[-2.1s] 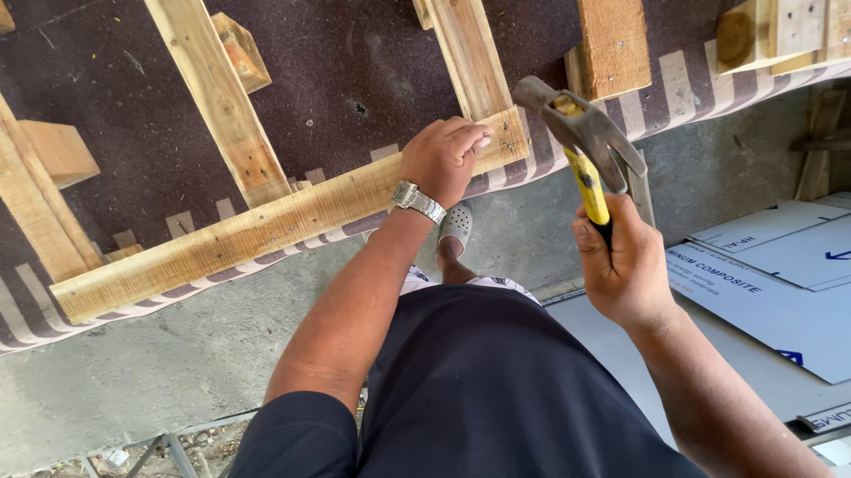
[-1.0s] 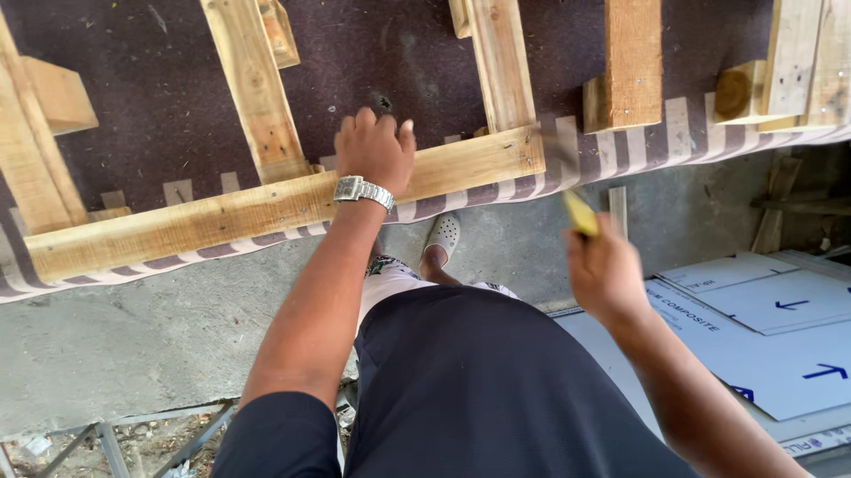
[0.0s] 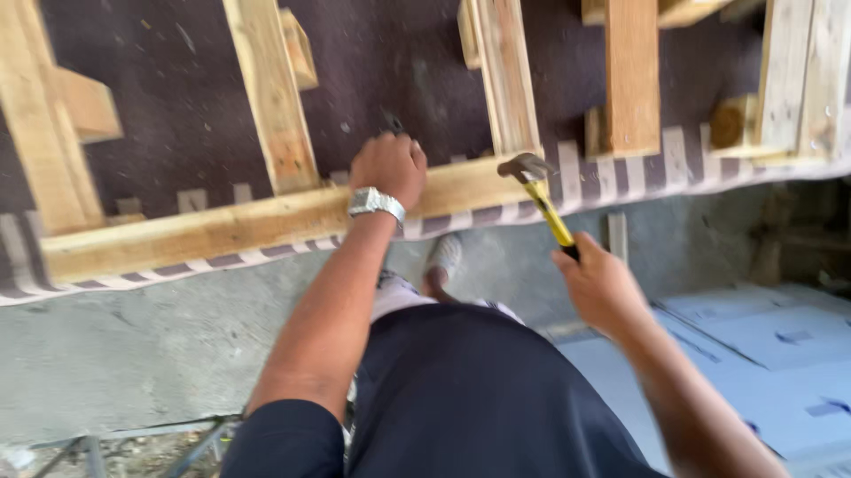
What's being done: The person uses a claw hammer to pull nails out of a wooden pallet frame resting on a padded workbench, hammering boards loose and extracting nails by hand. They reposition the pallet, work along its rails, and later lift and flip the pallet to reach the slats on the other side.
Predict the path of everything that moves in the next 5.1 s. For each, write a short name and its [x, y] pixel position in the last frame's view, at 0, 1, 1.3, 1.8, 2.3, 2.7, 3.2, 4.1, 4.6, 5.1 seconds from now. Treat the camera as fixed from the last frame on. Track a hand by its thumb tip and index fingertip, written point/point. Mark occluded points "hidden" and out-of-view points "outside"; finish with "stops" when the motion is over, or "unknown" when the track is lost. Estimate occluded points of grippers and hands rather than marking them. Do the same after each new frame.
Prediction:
claw hammer with yellow and black handle: [548, 210] [665, 175] [540, 213] [544, 210] [553, 206] [539, 184] [415, 159] [243, 200] [246, 183] [204, 218]
small bunch of nails: hidden hidden hidden hidden [358, 149] [306, 231] [207, 248] [187, 290] [177, 312] [85, 293]
left hand: [414, 144]/[406, 156] [410, 145]/[404, 155] [412, 139]/[406, 147] [412, 146]/[406, 153] [360, 152]/[365, 135] [308, 239]/[311, 210] [204, 252]/[208, 235] [91, 293]/[88, 295] [165, 306]/[167, 309] [85, 293]/[89, 284]
right hand: [559, 240]/[570, 242] [630, 253]/[631, 247] [552, 240]/[566, 240] [547, 242]/[559, 241] [533, 236]/[536, 245] [519, 226]/[521, 229] [413, 205]/[422, 195] [277, 222]/[277, 209] [278, 203]/[258, 190] [238, 237]/[253, 225]

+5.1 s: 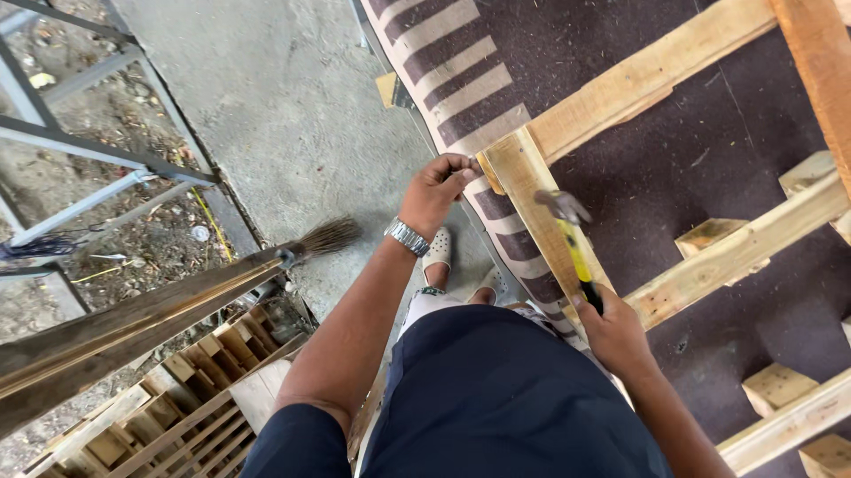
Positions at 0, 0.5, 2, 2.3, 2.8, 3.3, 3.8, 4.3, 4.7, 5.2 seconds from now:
claw hammer with yellow and black handle: [574, 250] [582, 253] [713, 216] [635, 176] [779, 211] outside [785, 310] [553, 207] [627, 228] [545, 203]
small bunch of nails: [468, 169] [506, 153] hidden hidden hidden hidden hidden hidden hidden [426, 234]
left hand: [471, 172]/[475, 168] [510, 159]/[509, 150] [527, 212]/[468, 151] [545, 230]/[472, 194] [546, 229]/[474, 194] [542, 230]/[473, 194] [546, 228]/[473, 191] [472, 241]/[475, 235] [423, 258]/[432, 250] [425, 224]/[440, 225]
right hand: [582, 297]/[586, 296] [578, 298]/[583, 301] [612, 263]/[608, 264] [614, 242]/[616, 242] [655, 253]/[648, 252] [693, 257]/[677, 251] [634, 266]/[634, 255] [575, 238]/[583, 241] [594, 230]/[590, 232] [564, 239]/[569, 254]

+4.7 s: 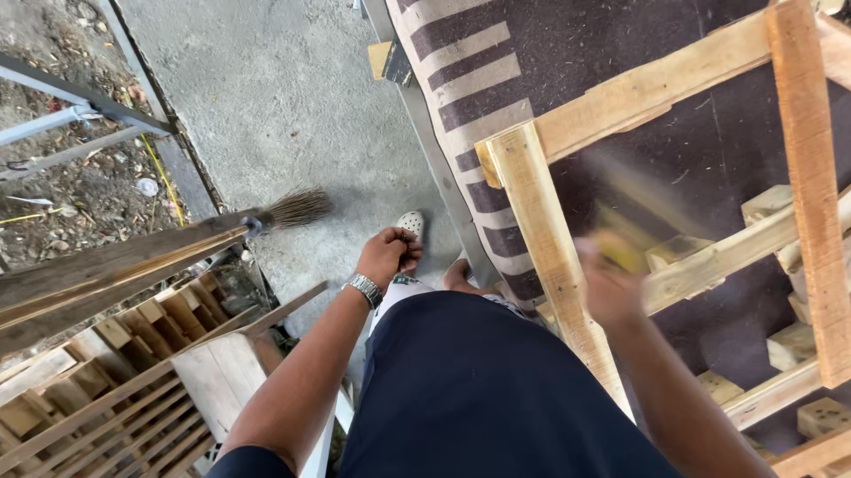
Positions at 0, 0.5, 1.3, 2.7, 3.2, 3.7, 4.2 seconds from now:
claw hammer with yellow and black handle: [618, 239] [541, 204] [556, 242] stops
small bunch of nails: hidden [414, 219] [447, 193] [459, 173] [461, 172] [484, 172] [509, 171]
left hand: [404, 243]/[414, 236] [414, 209]/[429, 212] [444, 175]/[462, 182] [466, 173]/[473, 166] [454, 166]/[467, 156] [445, 168]/[456, 177] [511, 163]/[513, 168]
right hand: [588, 237]/[582, 238] [555, 241]/[556, 256] [560, 285]/[560, 301] [566, 276]/[555, 295] stops

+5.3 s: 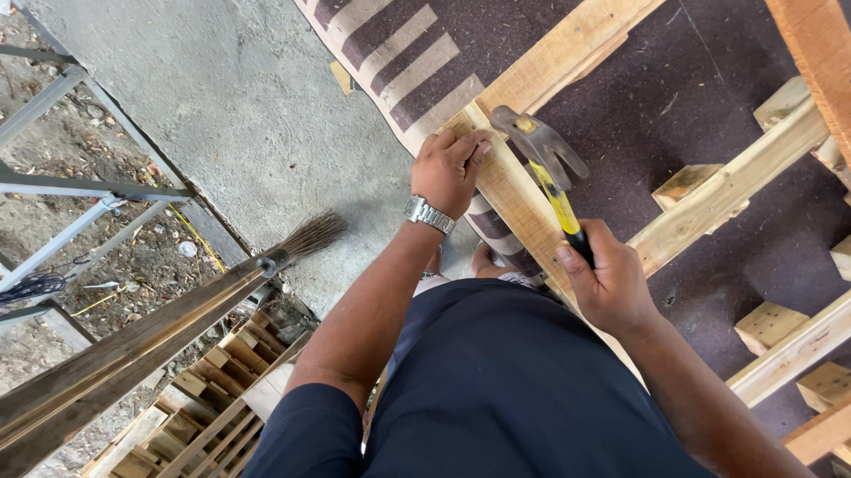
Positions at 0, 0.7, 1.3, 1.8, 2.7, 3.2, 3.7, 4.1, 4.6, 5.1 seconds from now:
claw hammer with yellow and black handle: [558, 199] [530, 208] [589, 192] [742, 284] [761, 354] [512, 209] [538, 180] [500, 210] [528, 216] [761, 357]
left hand: [485, 147]/[484, 140] [484, 155]/[485, 137] [516, 222]/[455, 192] [523, 235]/[471, 202] [526, 234]/[470, 201] [524, 232]/[476, 201] [523, 234]/[469, 202] [521, 231]/[478, 204] [502, 234]/[488, 216] [461, 209]/[453, 208]
right hand: [561, 249]/[567, 233] [544, 246]/[556, 247] [593, 249]/[593, 256] [664, 279]/[641, 265] [683, 297]/[640, 277] [547, 228]/[557, 226] [569, 218]/[564, 229] [534, 240]/[543, 239] [524, 258]/[531, 249] [696, 376]/[704, 374]

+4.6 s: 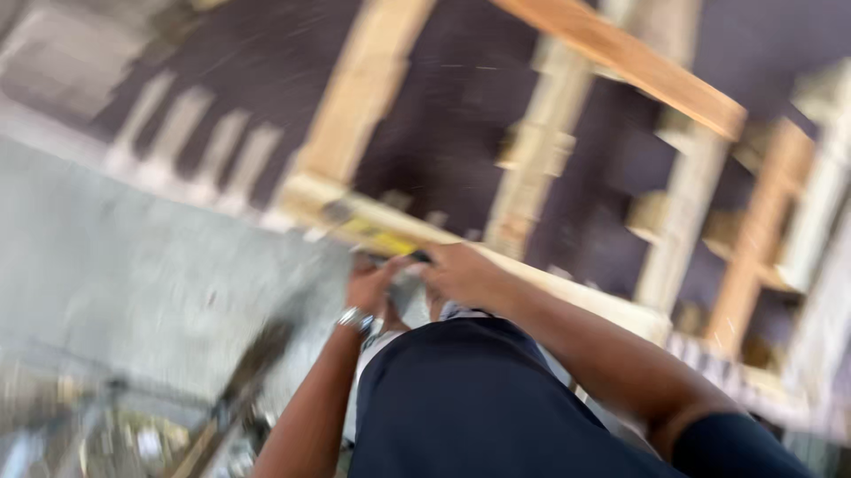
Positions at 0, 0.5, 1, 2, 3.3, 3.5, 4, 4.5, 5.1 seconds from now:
claw hammer with yellow and black handle: [386, 242] [632, 250] [714, 256] [719, 252] [719, 252] [719, 252] [719, 252] [719, 252] hidden
short pale wooden slat: hidden outside outside outside [689, 45] [699, 109] [519, 190] [510, 208] [505, 221]
left hand: [402, 261]/[387, 252] [356, 259]/[353, 262] [393, 278]/[388, 273] [483, 235]/[475, 223] [488, 227]/[481, 217] [484, 228]/[475, 217] [473, 241]/[454, 215] [487, 245]/[467, 220] [387, 315]/[385, 299]
right hand: [415, 275]/[423, 263] [610, 290]/[617, 285] [665, 291]/[682, 276] [634, 35]/[688, 4] [663, 28]/[670, 14] [659, 141]/[680, 112] [591, 286]/[596, 227] [592, 285]/[595, 228] [532, 245]/[541, 206]

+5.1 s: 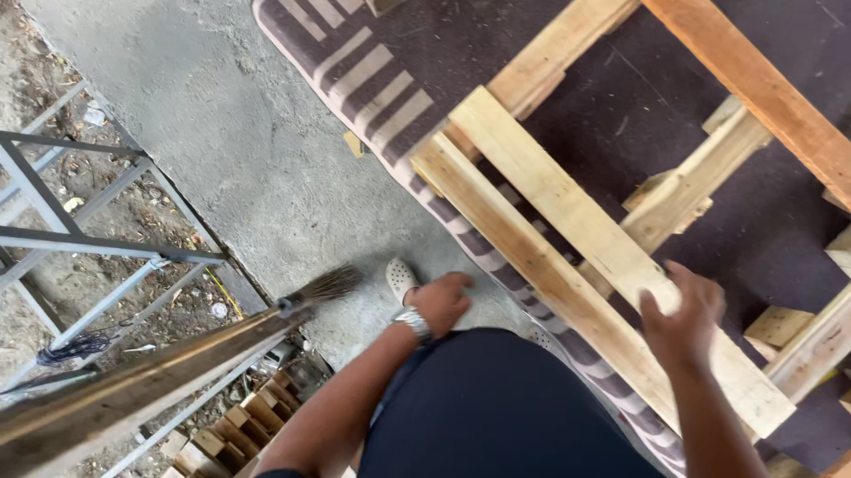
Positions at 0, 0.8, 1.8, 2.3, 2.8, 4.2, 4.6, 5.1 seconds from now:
short pale wooden slat: [618, 259] [556, 165] hidden hidden hidden hidden hidden hidden
left hand: [464, 297]/[467, 284] [257, 238]/[261, 237] [38, 27]/[48, 35] outside outside outside outside outside
right hand: [636, 296]/[663, 263] [298, 113]/[292, 96] outside outside outside outside outside outside

